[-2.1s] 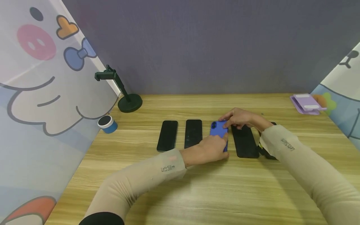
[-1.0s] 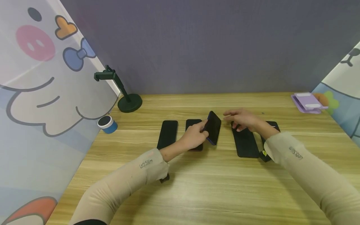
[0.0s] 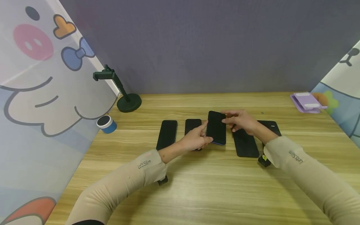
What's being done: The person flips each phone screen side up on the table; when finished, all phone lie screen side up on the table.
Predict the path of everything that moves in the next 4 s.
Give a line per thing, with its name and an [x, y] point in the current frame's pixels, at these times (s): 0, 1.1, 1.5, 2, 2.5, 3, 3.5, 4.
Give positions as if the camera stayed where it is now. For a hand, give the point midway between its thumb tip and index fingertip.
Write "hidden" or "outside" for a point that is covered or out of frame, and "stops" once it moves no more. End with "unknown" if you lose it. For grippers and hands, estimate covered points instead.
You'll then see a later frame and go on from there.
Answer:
left hand: [211, 129] [211, 135] [211, 136] [214, 136] [216, 143] [215, 143] [215, 143] [227, 136]
right hand: [223, 116] [219, 122] [219, 122] [219, 123] [219, 123] [219, 123] [219, 123] [231, 119]

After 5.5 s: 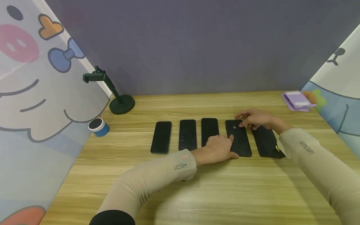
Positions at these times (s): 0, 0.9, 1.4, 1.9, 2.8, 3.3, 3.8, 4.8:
black smartphone with round rear camera: [238, 137] [239, 136] [240, 136] [239, 134] [238, 130] [233, 127] [232, 127] [235, 129]
left hand: [240, 149] [239, 148] [242, 148] [256, 145] [249, 139] [235, 130] [227, 127] [230, 132]
right hand: [238, 122] [240, 121] [242, 122] [241, 121] [241, 116] [241, 112] [241, 118] [240, 118]

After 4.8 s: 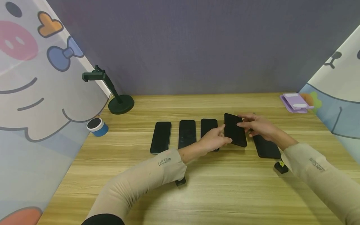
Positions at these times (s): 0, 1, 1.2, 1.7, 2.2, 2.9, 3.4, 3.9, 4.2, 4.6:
left hand: [230, 132] [229, 137] [229, 138] [232, 140] [235, 147] [234, 147] [234, 147] [246, 143] [262, 144] [267, 150]
right hand: [240, 119] [236, 122] [236, 123] [236, 123] [236, 124] [236, 124] [236, 124] [248, 119] [264, 122] [264, 123]

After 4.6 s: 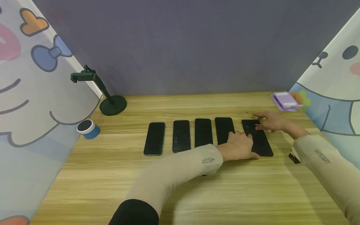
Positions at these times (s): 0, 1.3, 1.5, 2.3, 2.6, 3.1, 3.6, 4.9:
black smartphone with small white mark: [258, 137] [257, 137] [257, 136] [257, 136] [257, 135] [255, 132] [252, 129] [249, 125]
left hand: [260, 148] [257, 148] [257, 148] [257, 148] [265, 149] [274, 143] [267, 138] [246, 127]
right hand: [257, 122] [259, 122] [260, 121] [262, 122] [261, 122] [257, 119] [255, 115] [259, 114]

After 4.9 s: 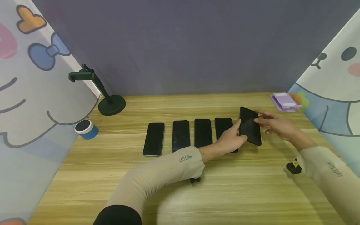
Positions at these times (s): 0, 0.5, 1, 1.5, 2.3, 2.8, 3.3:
black smartphone with small white mark: [250, 126] [253, 132] [252, 133] stops
left hand: [246, 127] [250, 135] [249, 136] [249, 137] [252, 151] stops
right hand: [259, 115] [258, 121] [254, 123] stops

